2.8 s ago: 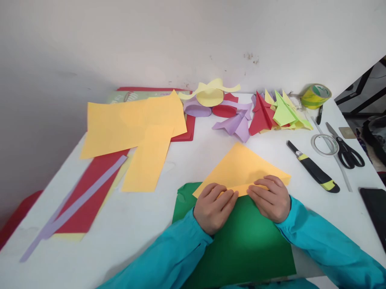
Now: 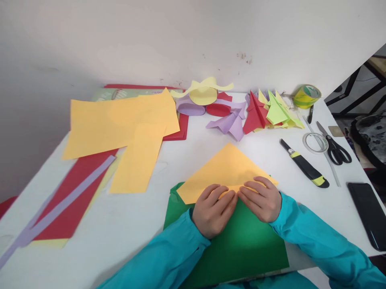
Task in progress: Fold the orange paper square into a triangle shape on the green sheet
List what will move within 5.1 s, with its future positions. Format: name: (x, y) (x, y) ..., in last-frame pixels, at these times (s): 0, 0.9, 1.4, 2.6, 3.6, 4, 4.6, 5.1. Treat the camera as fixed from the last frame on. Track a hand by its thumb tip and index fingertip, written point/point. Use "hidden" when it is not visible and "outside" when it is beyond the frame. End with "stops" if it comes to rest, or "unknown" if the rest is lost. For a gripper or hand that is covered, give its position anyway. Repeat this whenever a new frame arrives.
orange folded paper triangle: (229, 171) (240, 165) (243, 161) (247, 156) (228, 171) (220, 168) (213, 166) (220, 168)
left hand: (233, 200)/(239, 198) (220, 186)/(225, 186) (212, 181)/(215, 181) (198, 176)/(202, 176) (230, 201)/(237, 198) (222, 192)/(230, 192) (217, 185)/(222, 186) (223, 193)/(230, 191)
right hand: (246, 199)/(238, 196) (256, 185)/(252, 185) (261, 180)/(256, 180) (265, 175)/(261, 173) (245, 197)/(239, 196) (252, 187)/(249, 187) (261, 178)/(258, 176) (249, 190)/(246, 186)

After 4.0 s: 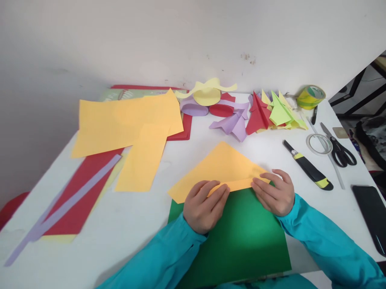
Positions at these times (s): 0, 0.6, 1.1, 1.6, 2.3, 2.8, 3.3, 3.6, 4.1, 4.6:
orange folded paper triangle: (223, 169) (216, 167) (223, 169) (227, 171) (238, 165) (243, 161) (243, 159) (243, 160) (237, 167) (236, 168)
left hand: (225, 193)/(233, 193) (220, 186)/(225, 187) (226, 194)/(233, 192) (239, 203)/(245, 199) (228, 189)/(231, 189) (215, 181)/(218, 183) (207, 177)/(212, 178) (201, 174)/(205, 175) (229, 191)/(227, 186) (230, 196)/(236, 193)
right hand: (255, 188)/(252, 189) (264, 179)/(261, 178) (251, 191)/(249, 187) (251, 199)/(243, 196) (262, 184)/(256, 184) (266, 180)/(260, 179) (267, 178)/(261, 176) (269, 177)/(262, 175) (261, 183)/(255, 182) (251, 195)/(244, 193)

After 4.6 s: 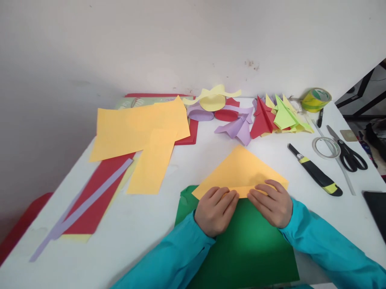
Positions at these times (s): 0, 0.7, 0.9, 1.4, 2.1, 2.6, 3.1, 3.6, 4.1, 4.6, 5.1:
orange folded paper triangle: (241, 173) (228, 170) (227, 169) (234, 172) (236, 176) (238, 175) (241, 174) (240, 174) (240, 174) stops
left hand: (235, 200)/(241, 197) (227, 193)/(233, 192) (226, 192)/(231, 191) (230, 196)/(235, 195) (246, 213)/(240, 201) (246, 213)/(242, 200) (245, 214)/(241, 197) (240, 205)/(229, 191) (237, 200)/(236, 192) (234, 200)/(237, 193) (231, 199)/(235, 194)
right hand: (256, 200)/(249, 197) (268, 184)/(266, 183) (271, 182)/(268, 181) (275, 181)/(273, 181) (264, 189)/(269, 194) (261, 192)/(268, 196) (258, 195)/(257, 192) (258, 197)/(257, 190) (258, 194)/(255, 189) (255, 196)/(253, 188) (259, 192)/(258, 190)

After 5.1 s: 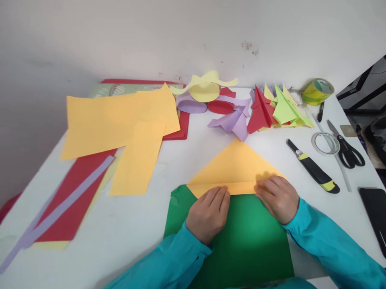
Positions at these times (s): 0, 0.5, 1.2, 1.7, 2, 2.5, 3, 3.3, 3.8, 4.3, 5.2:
left hand: (226, 199)/(230, 194) (257, 231)/(252, 196) (246, 211)/(233, 182) (249, 218)/(241, 188) (248, 216)/(239, 187) (234, 208)/(214, 188) (237, 209)/(224, 186) (245, 216)/(234, 191) (249, 221)/(238, 192) (248, 219)/(236, 191) (236, 201)/(237, 195)
right hand: (256, 191)/(255, 189) (251, 201)/(254, 191) (254, 191)/(254, 183) (246, 204)/(244, 186) (247, 204)/(244, 186) (247, 203)/(245, 186) (249, 195)/(243, 185) (256, 187)/(244, 183) (250, 192)/(243, 185) (267, 187)/(269, 193) (253, 193)/(253, 186)

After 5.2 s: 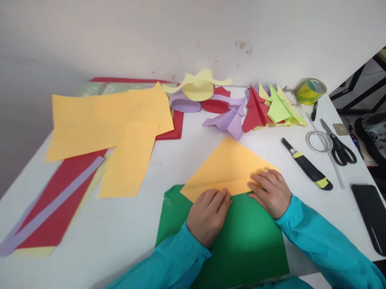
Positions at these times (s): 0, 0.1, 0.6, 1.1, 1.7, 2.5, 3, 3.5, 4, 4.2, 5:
left hand: (231, 200)/(232, 195) (230, 199)/(232, 194) (227, 200)/(232, 192) (227, 200)/(232, 193) (216, 196)/(222, 190) (207, 194)/(213, 195) (204, 193)/(211, 191) (205, 187)/(207, 183) (244, 214)/(238, 191) stops
right hand: (248, 192)/(249, 185) (249, 191)/(248, 186) (249, 191)/(247, 185) (250, 188)/(245, 186) (253, 186)/(253, 186) (255, 185)/(253, 184) (254, 182)/(256, 181) (252, 180)/(256, 179) stops

